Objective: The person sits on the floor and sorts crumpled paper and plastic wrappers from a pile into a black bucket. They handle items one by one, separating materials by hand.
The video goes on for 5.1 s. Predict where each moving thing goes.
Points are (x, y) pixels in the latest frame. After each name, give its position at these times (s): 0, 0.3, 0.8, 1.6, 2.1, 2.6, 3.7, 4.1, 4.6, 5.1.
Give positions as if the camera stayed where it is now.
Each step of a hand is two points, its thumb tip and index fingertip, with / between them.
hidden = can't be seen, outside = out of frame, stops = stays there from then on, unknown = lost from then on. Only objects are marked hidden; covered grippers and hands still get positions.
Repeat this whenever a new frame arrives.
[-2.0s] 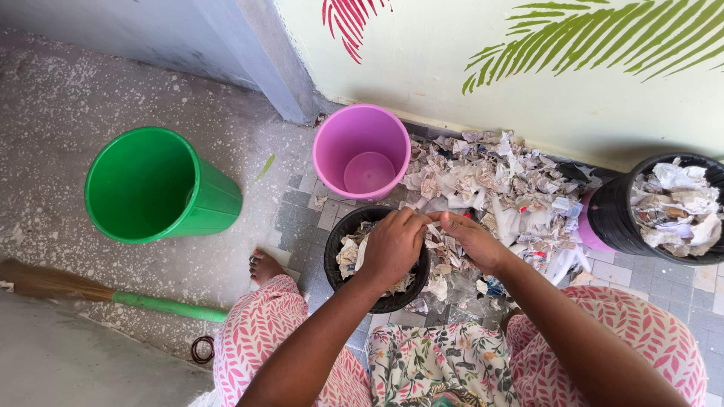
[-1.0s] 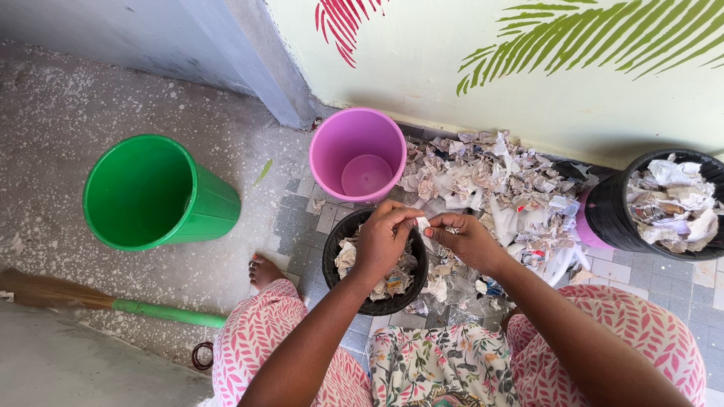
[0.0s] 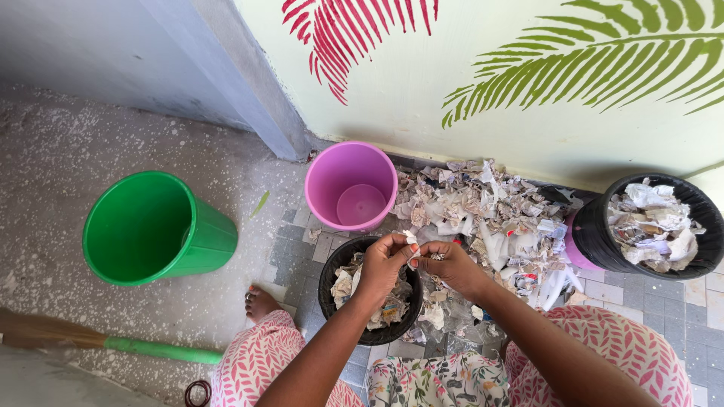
left hand: (415, 246)/(414, 247) (407, 239)/(405, 241) (396, 237)/(399, 235) (392, 234)/(394, 237) (407, 260)/(400, 257) (438, 272)/(426, 256) (427, 266)/(419, 261) (417, 259)/(411, 256) (408, 255)/(404, 256) (406, 251)/(405, 256)
right hand: (414, 263)/(411, 264) (414, 268)/(412, 267) (421, 256)/(420, 256) (410, 269)/(411, 271) (442, 225)/(420, 249) (436, 226)/(413, 252) (435, 230)/(414, 249) (439, 230)/(417, 250) (417, 260)/(411, 249) (419, 266)/(415, 240)

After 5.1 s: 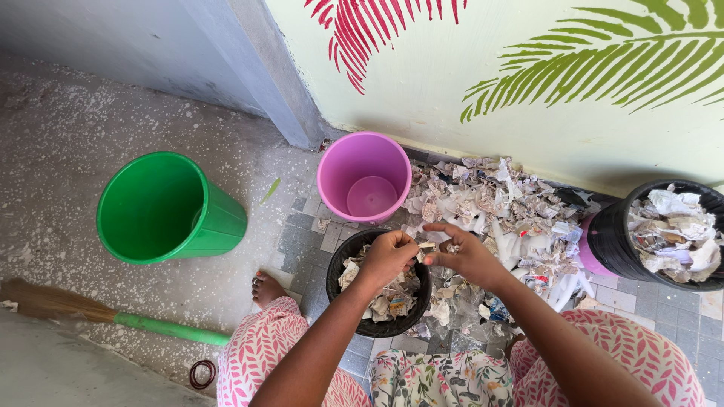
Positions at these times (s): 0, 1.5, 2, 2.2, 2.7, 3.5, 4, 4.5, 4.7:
crumpled white paper piece: hidden hidden hidden hidden hidden hidden (437, 252) (431, 239) (430, 237)
handful of paper and plastic scraps: (450, 249) hidden (450, 247) (453, 246) (455, 251) (460, 259) (447, 269) (457, 263) (459, 262)
left hand: (416, 246)/(414, 251) (424, 239)/(427, 237) (418, 230)/(423, 232) (418, 229)/(420, 231) (413, 229)/(412, 232) (410, 254)/(402, 236) (431, 254)/(430, 248) (414, 237)/(418, 237) (411, 233)/(415, 235)
right hand: (429, 261)/(426, 235) (434, 244)/(434, 254) (426, 253)/(427, 256) (429, 251)/(436, 260) (428, 256)/(438, 271) (456, 221)/(434, 254) (444, 232)/(419, 248) (440, 240)/(434, 250) (442, 239)/(439, 248)

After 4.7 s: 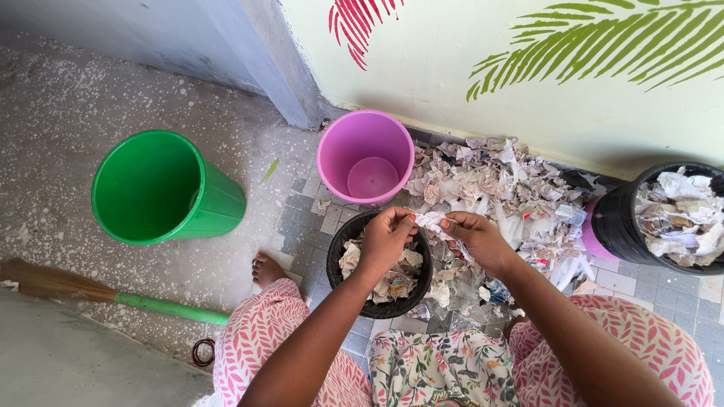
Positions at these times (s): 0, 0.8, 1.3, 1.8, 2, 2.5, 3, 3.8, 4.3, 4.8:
crumpled white paper piece: (431, 222) (434, 229) (433, 230) (429, 225) (428, 225) (420, 227) (423, 229) (423, 243) (420, 239) (396, 223)
left hand: (412, 218)/(415, 219) (401, 223)/(398, 224) (427, 260)/(411, 231) (420, 226)/(423, 232) (418, 225)/(419, 230) (412, 221)/(413, 220) (419, 223)/(418, 222) (429, 234)/(426, 235) (422, 227)/(424, 229) (400, 211)/(403, 214)
right hand: (443, 224)/(440, 233) (438, 233)/(440, 240) (436, 233)/(435, 239) (437, 222)/(432, 230) (440, 223)/(435, 227) (436, 234)/(430, 232) (431, 233)/(429, 237) (427, 247)/(429, 255) (426, 240)/(424, 247) (439, 226)/(450, 241)

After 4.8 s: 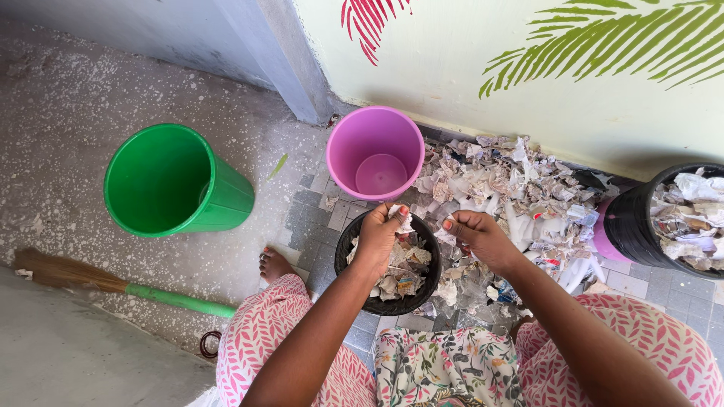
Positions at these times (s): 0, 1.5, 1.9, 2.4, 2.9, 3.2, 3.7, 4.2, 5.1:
small white paper strip: hidden (442, 237) (434, 231) (431, 225) (424, 223) hidden hidden hidden hidden
white paper receipt: hidden hidden hidden hidden hidden hidden hidden (447, 237) (426, 223)
left hand: (406, 208)/(408, 211) (446, 250)/(446, 230) (429, 235)/(433, 229) (425, 231)/(427, 217) (411, 226)/(411, 224) (381, 245)/(382, 242) (451, 264)/(451, 223) (438, 236)/(436, 231) (425, 222)/(421, 227)
right hand: (445, 224)/(456, 239) (459, 203)/(431, 220) (444, 217)/(433, 227) (441, 230)/(447, 234) (445, 223)/(445, 229) (467, 201)/(450, 220) (469, 195)/(442, 216) (446, 212)/(434, 226) (433, 231)/(429, 227)

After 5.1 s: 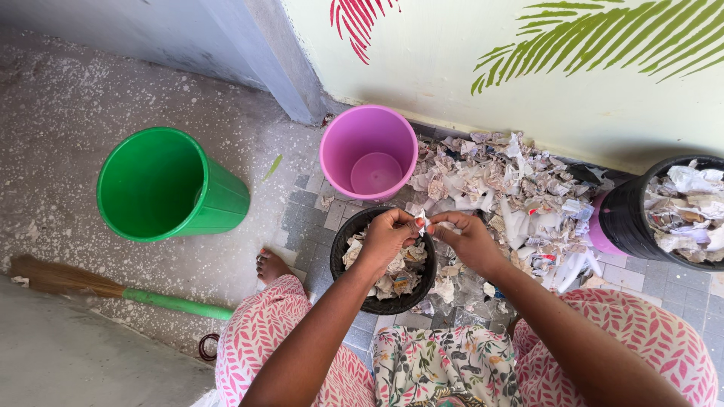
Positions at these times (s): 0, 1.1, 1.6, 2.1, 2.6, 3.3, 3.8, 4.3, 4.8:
white paper receipt: (423, 223) (436, 235) (429, 224) (425, 229) (432, 246) (425, 255) (423, 251) (410, 233) (391, 213)
left hand: (421, 221)/(418, 226) (420, 223)/(422, 223) (425, 228)/(418, 209) (399, 215)/(402, 198) (426, 239)/(424, 233) (429, 238)/(425, 238) (427, 241)/(425, 239) (410, 215)/(411, 217) (379, 196)/(388, 197)
right hand: (430, 231)/(426, 226) (446, 216)/(446, 218) (437, 220)/(428, 230) (451, 221)/(448, 226) (444, 238)/(440, 242) (434, 246)/(429, 241) (437, 243)/(437, 243) (447, 229)/(444, 233) (462, 212)/(458, 222)

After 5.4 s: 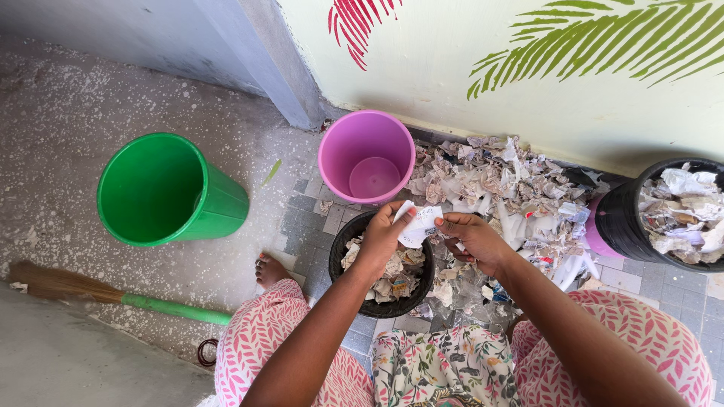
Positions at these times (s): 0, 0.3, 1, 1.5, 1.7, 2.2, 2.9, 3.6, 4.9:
white printed wrapper scrap: hidden hidden hidden (440, 237) (429, 233) (408, 237) (412, 243) (405, 240) hidden
handful of paper and plastic scraps: (459, 245) (464, 243) (452, 237) (450, 247) (446, 252) (433, 257) (426, 261) (434, 260) (458, 239)
left hand: (410, 212)/(409, 208) (401, 234)/(396, 215) (441, 254)/(431, 224) (433, 241)/(432, 233) (420, 238)/(419, 232) (391, 234)/(395, 224) (398, 229)/(397, 242) (400, 225)/(399, 235) (377, 233)/(367, 226)
right hand: (438, 221)/(429, 227) (448, 212)/(433, 224) (459, 199)/(431, 217) (446, 208)/(419, 227) (426, 230)/(419, 228) (417, 240)/(417, 237) (410, 249)/(405, 235) (417, 251)/(417, 256) (444, 212)/(441, 237)

